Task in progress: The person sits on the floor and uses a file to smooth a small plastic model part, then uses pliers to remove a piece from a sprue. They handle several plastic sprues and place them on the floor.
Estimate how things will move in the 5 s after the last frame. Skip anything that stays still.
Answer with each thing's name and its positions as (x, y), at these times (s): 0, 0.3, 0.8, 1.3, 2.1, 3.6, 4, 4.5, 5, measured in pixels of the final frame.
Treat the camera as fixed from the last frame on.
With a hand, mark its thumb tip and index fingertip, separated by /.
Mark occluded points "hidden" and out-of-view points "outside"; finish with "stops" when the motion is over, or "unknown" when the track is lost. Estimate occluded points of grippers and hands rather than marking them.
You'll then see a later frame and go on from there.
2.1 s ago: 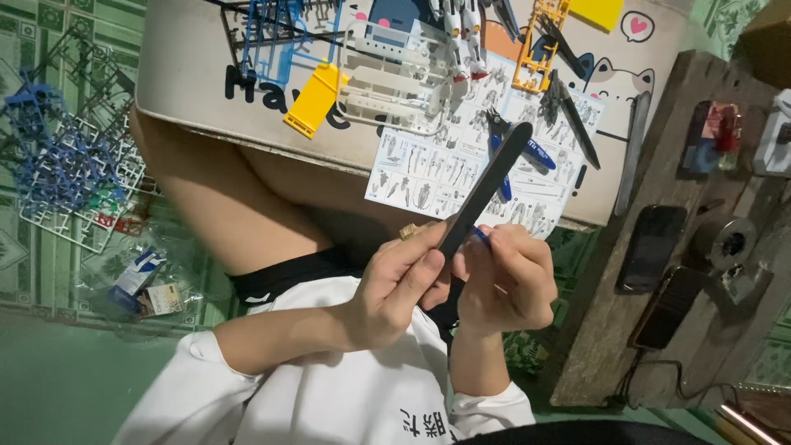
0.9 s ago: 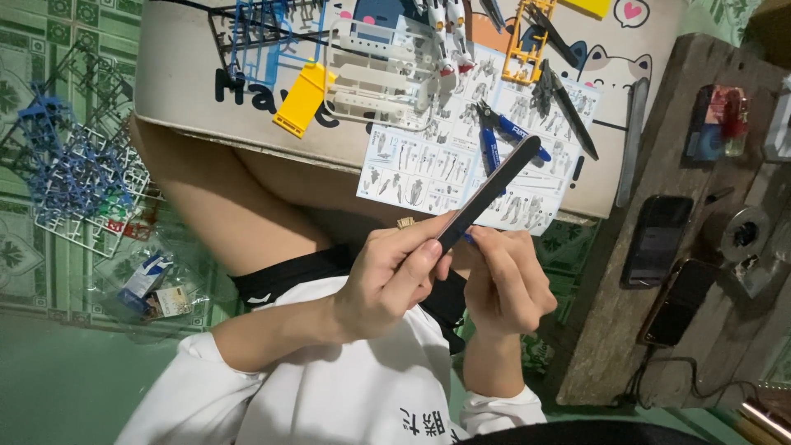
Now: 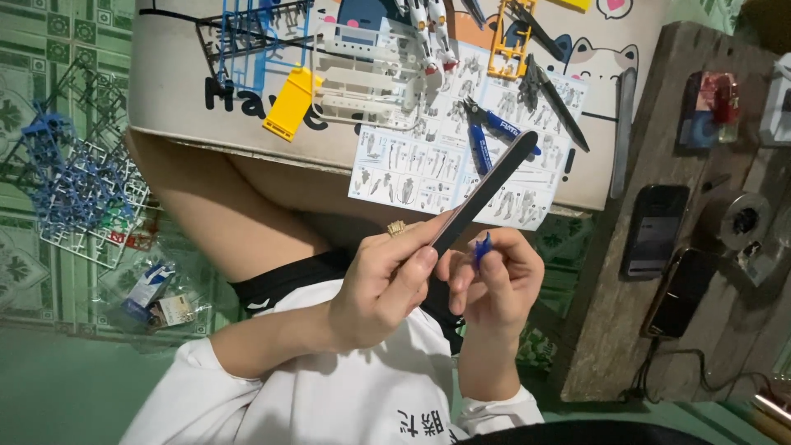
black sanding file: (484, 194) (489, 193) (512, 218) (505, 228) (501, 232) (449, 193) (459, 213) (480, 214) (503, 239)
small blue model part: (482, 248) (487, 252) (485, 254) (476, 259) (470, 262) (471, 272) (471, 275) (484, 276) (480, 267)
left hand: (427, 252)/(461, 219) (438, 256)/(466, 210) (448, 262)/(474, 215) (449, 252)/(466, 218) (449, 246)/(460, 218) (406, 233)/(430, 198) (406, 252)/(430, 223) (417, 256)/(461, 223) (442, 281)/(484, 239)
right hand: (491, 255)/(479, 244) (501, 253)/(481, 248) (500, 248)/(491, 286) (489, 246)/(460, 236) (482, 253)/(467, 231) (488, 268)/(473, 273) (487, 272)/(468, 275) (486, 279)/(483, 267) (478, 265)/(493, 265)

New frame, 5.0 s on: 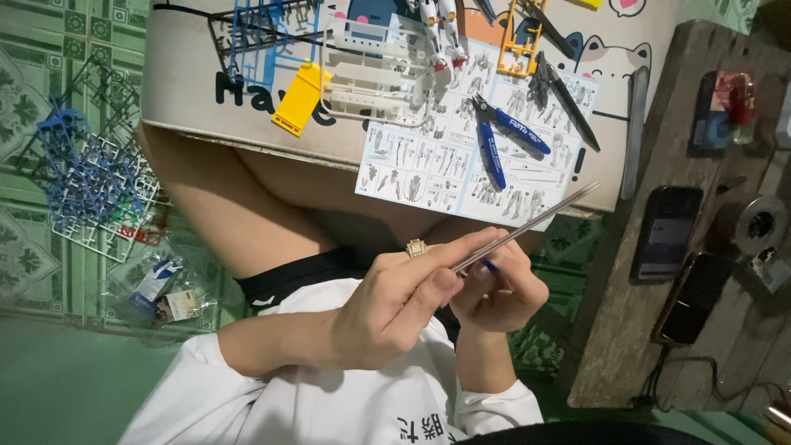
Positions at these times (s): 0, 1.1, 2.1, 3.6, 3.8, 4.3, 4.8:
black sanding file: (513, 235) (492, 199) (461, 193) (488, 202) (493, 206) stops
small blue model part: (488, 265) (494, 259) (485, 261) (466, 251) (463, 256) (454, 265) (463, 259)
left hand: (450, 276)/(493, 235) (430, 232)/(472, 218) (469, 259)/(473, 259) (431, 247)/(477, 219) (433, 246)/(475, 230) (434, 246)/(476, 237) (436, 244)/(479, 236)
right hand: (486, 264)/(502, 263) (491, 259)/(496, 243) (483, 269)/(477, 257) (490, 251)/(463, 253) (485, 257)/(464, 261) (485, 266)/(454, 269) (488, 257)/(465, 260)

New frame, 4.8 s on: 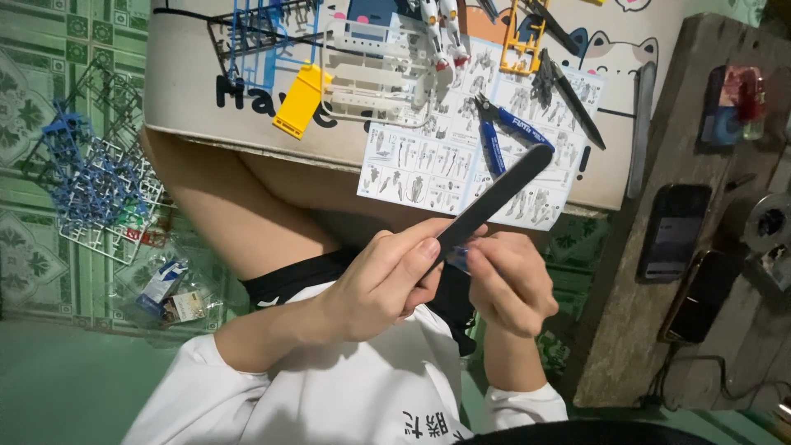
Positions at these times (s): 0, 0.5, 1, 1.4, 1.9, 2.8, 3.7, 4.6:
black sanding file: (488, 204) (472, 192) (466, 201) (455, 189) (458, 190) (456, 201) (404, 225) (471, 208)
small blue model part: (459, 257) (458, 278) (491, 272) (480, 258) (483, 257) (518, 291) (501, 306) (518, 264)
left hand: (430, 243)/(474, 234) (420, 229)/(465, 225) (481, 283)/(487, 261) (466, 258)/(469, 255) (467, 253)/(471, 256) (474, 288)/(481, 258) (456, 288)/(457, 277) (435, 271)/(495, 225)
right hand: (484, 255)/(460, 258) (485, 274)/(463, 279) (494, 286)/(487, 262) (475, 269)/(465, 251) (487, 267)/(459, 253) (535, 310)/(503, 305) (516, 320)/(488, 326) (540, 279)/(501, 258)

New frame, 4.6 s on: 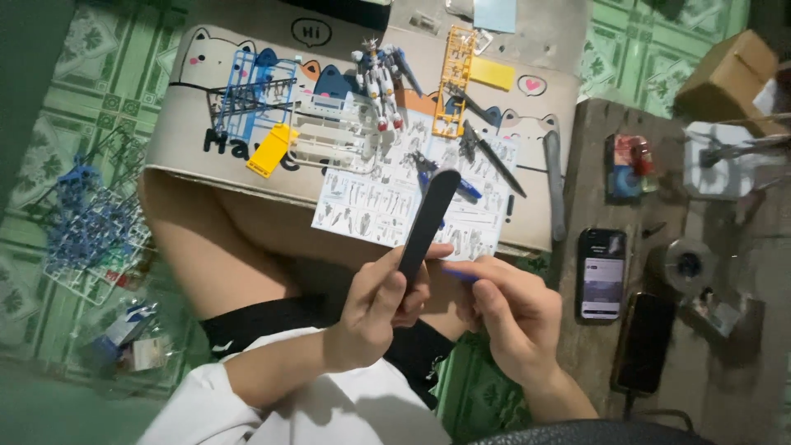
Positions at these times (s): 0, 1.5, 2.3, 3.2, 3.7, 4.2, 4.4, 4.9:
black sanding file: (424, 232) (455, 228) (457, 237) (454, 242) (456, 241) (452, 237) (448, 236) (441, 230)
small blue model part: (461, 274) (466, 251) (463, 271) (458, 280) (457, 277) (455, 276) (443, 282) (432, 284)
left hand: (397, 274)/(445, 249) (422, 276)/(452, 244) (420, 282)/(449, 251) (416, 287)/(447, 256) (415, 281)/(446, 253) (415, 280)/(444, 247) (411, 280)/(440, 247) (409, 273)/(436, 243)
right hand: (477, 284)/(450, 271) (476, 258)/(472, 243) (474, 268)/(471, 257) (475, 276)/(470, 265) (468, 283)/(460, 268) (471, 274)/(464, 265) (456, 280)/(452, 268) (449, 282)/(442, 271)

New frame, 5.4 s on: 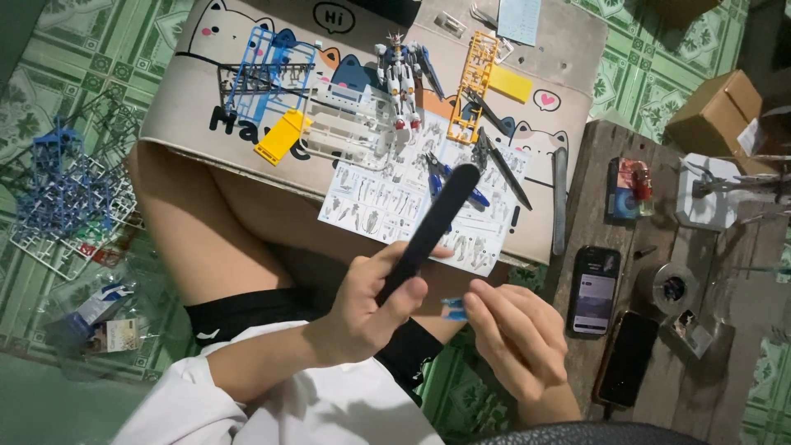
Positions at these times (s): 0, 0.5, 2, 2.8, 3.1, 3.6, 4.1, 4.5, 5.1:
black sanding file: (429, 232) (432, 269) (420, 252) (320, 126) (322, 117) (325, 117) (308, 103) stops
small blue model part: (455, 309) (455, 320) (428, 301) (508, 206) (527, 182) (591, 169) (531, 181) (520, 181) (514, 185)
dark gray model subassembly: (480, 153) (480, 153) (480, 153) (480, 153) (480, 153) (480, 153) (480, 153) (478, 168) (484, 170)
left hand: (423, 285)/(448, 254) (438, 322)/(447, 306) (408, 287)/(393, 305) (302, 163)/(300, 141) (324, 156)/(317, 122) (339, 162)/(332, 144) (435, 208)/(440, 199) (476, 176)/(480, 160) (485, 168)/(493, 165)
right hand: (469, 303)/(468, 298) (470, 316)/(471, 320) (439, 290)/(449, 298) (499, 195)/(496, 190) (527, 190)/(525, 182) (581, 180)/(576, 177) (536, 190)/(534, 183) (525, 185)/(522, 182) (532, 151)/(531, 142)

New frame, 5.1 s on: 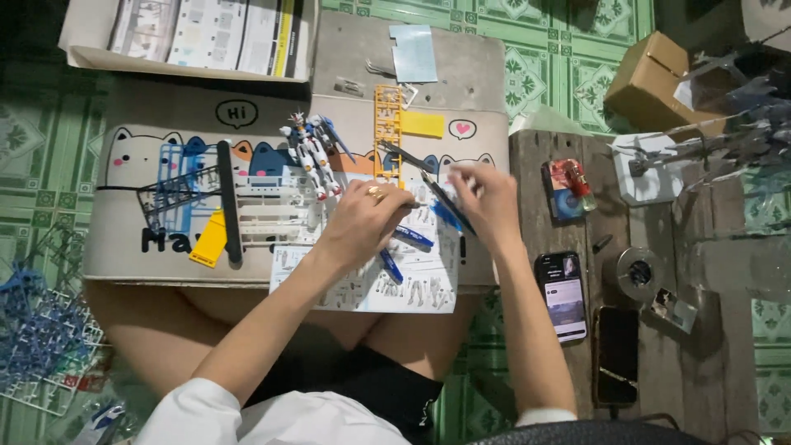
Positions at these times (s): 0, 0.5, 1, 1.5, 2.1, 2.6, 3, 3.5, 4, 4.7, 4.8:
dark gray model subassembly: (413, 205) (293, 254) (244, 267) (281, 290) (331, 315) (344, 313) (343, 321) (341, 316) (342, 327) stops
tiny dark model piece: hidden hidden hidden hidden hidden (415, 296) (415, 295) (407, 295) (403, 312) stops
left hand: (407, 206)/(413, 201) (307, 264)/(314, 259) (261, 270)/(281, 275) (318, 295)/(304, 277) (358, 324)/(356, 297) (373, 336)/(368, 292) (371, 346)/(364, 298) (368, 345)/(363, 298) (367, 353)/(364, 308) stops
right hand: (453, 176)/(451, 168) (439, 106)/(434, 103) (445, 97)/(441, 97) (417, 210)/(412, 194) (420, 297)/(413, 284) (428, 305)/(423, 295) (430, 303)/(419, 286) (418, 307)/(415, 285) (415, 323)/(427, 299) (421, 311)/(419, 288) (423, 313)/(421, 289)

